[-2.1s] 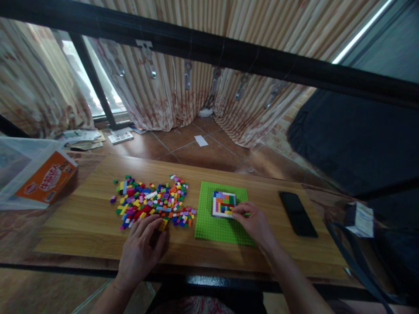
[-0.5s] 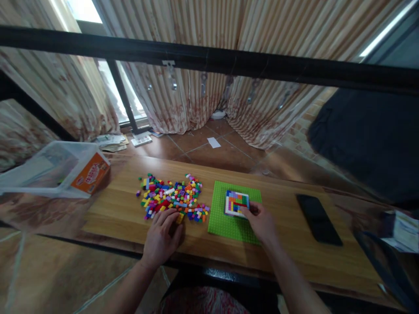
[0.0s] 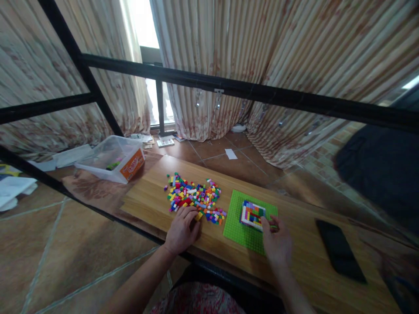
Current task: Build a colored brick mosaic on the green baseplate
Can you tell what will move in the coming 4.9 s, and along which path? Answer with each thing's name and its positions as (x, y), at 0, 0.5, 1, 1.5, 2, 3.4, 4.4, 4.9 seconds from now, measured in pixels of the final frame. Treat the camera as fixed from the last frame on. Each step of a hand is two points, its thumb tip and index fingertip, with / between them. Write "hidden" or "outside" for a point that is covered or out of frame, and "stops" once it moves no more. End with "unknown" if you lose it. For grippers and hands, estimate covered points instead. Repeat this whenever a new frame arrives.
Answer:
small orange brick: hidden hidden (209, 208) (235, 236) (254, 224) (249, 220) hidden hidden
right hand: (263, 217)/(268, 216) (207, 212)/(204, 210) (212, 210)/(210, 209) (241, 236)/(235, 230) (262, 222)/(258, 222) (254, 219)/(253, 219) (253, 218)/(249, 220) (252, 218)/(248, 223)

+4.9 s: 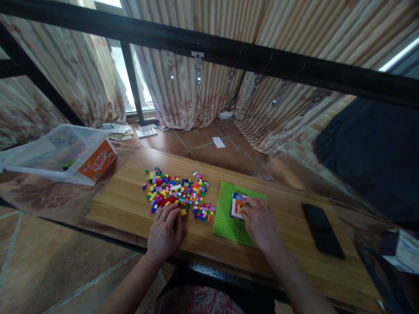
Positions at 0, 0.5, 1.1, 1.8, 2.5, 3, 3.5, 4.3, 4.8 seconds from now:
right hand: (241, 210)/(237, 216) (257, 203)/(257, 196) (241, 181)/(240, 174) (246, 183)/(241, 180) (233, 208)/(236, 195) (233, 209)/(235, 197) (212, 221)/(206, 206) (189, 206)/(184, 203) (178, 202)/(179, 202)

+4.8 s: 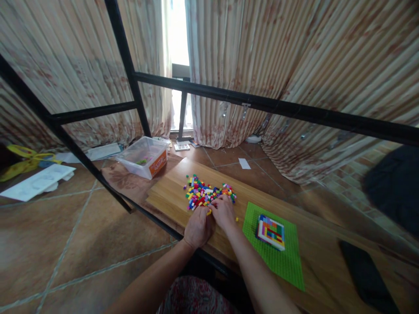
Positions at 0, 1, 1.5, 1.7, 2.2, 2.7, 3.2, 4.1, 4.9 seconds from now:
long light blue brick: hidden (214, 206) (269, 221) (289, 224) (272, 216) (268, 215) (268, 216) stops
left hand: (209, 217)/(212, 216) (208, 217)/(213, 212) (209, 214)/(212, 207) (209, 213)/(212, 206) (210, 214)/(213, 206) (239, 216)/(243, 209) (263, 211)/(265, 216) (262, 212)/(263, 214) (217, 196)/(218, 194)
right hand: (210, 204)/(210, 205) (219, 208)/(216, 209) (275, 228)/(269, 224) (296, 231)/(289, 229) (280, 220)/(272, 217) (274, 218)/(267, 216) (273, 218)/(267, 217) (274, 219)/(267, 217) (309, 258)/(306, 254)

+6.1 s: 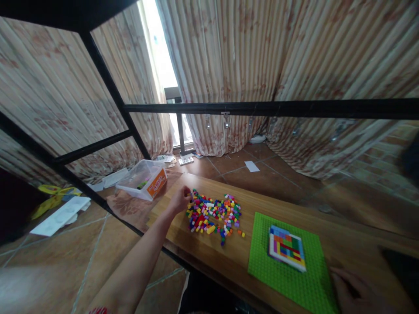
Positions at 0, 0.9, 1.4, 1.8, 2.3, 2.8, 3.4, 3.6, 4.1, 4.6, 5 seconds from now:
short light blue brick: (191, 195) (237, 251) (234, 254) (230, 252) (228, 255) (218, 242) (219, 237) (228, 242) (298, 260) (312, 253) (287, 238)
small lime green brick: hidden (243, 256) (250, 266) hidden hidden hidden hidden hidden hidden hidden hidden
thin yellow brick: hidden (240, 258) (236, 266) (235, 262) hidden hidden hidden hidden hidden hidden hidden
left hand: (194, 197)/(191, 194) (242, 263)/(236, 253) (237, 264)/(233, 258) (237, 264)/(231, 261) (236, 267)/(233, 265) (222, 251)/(221, 249) (224, 247)/(222, 241) (232, 250)/(231, 242) (255, 264)/(253, 259) (232, 252)/(229, 246) (232, 254)/(232, 248)

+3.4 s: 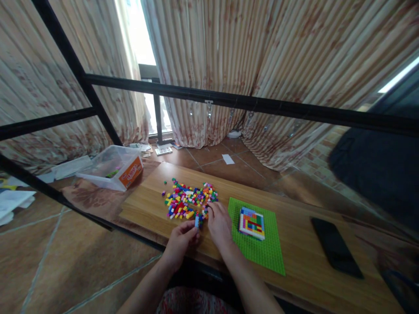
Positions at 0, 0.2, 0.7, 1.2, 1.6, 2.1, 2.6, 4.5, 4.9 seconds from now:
short light blue brick: (197, 222) (206, 225) (261, 232) (271, 227) (254, 217) (243, 212) hidden hidden (243, 218)
left hand: (202, 229)/(200, 225) (209, 230)/(208, 224) (227, 240)/(226, 236) (209, 233)/(206, 229) (209, 235)/(209, 230) (233, 234)/(237, 218) (242, 233)/(246, 219) (244, 239)/(242, 216) (235, 242)/(239, 223)
right hand: (210, 208)/(205, 207) (212, 219)/(208, 217) (261, 234)/(257, 230) (273, 228)/(270, 225) (254, 218)/(252, 214) (245, 213)/(245, 211) unknown

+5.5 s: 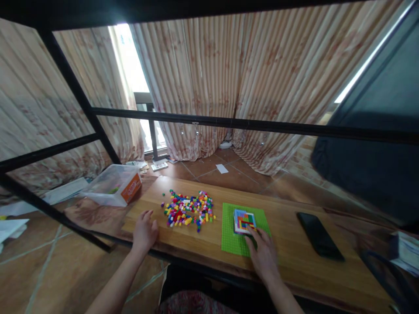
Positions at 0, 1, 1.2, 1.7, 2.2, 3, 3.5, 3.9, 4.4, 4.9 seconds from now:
long red brick: hidden (177, 216) (180, 216) (192, 208) (263, 224) (253, 222) (254, 220) (253, 216) (245, 221) (243, 223)
left hand: (155, 220)/(155, 212) (157, 212)/(160, 206) stops
right hand: (248, 238)/(247, 228) (180, 219)/(175, 214) (184, 217)/(182, 216) (197, 212)/(193, 211) (267, 228)/(265, 228) (258, 227)/(256, 224) (258, 223)/(255, 222) (257, 219)/(253, 218) (245, 223)/(245, 222) (207, 221)/(205, 216)

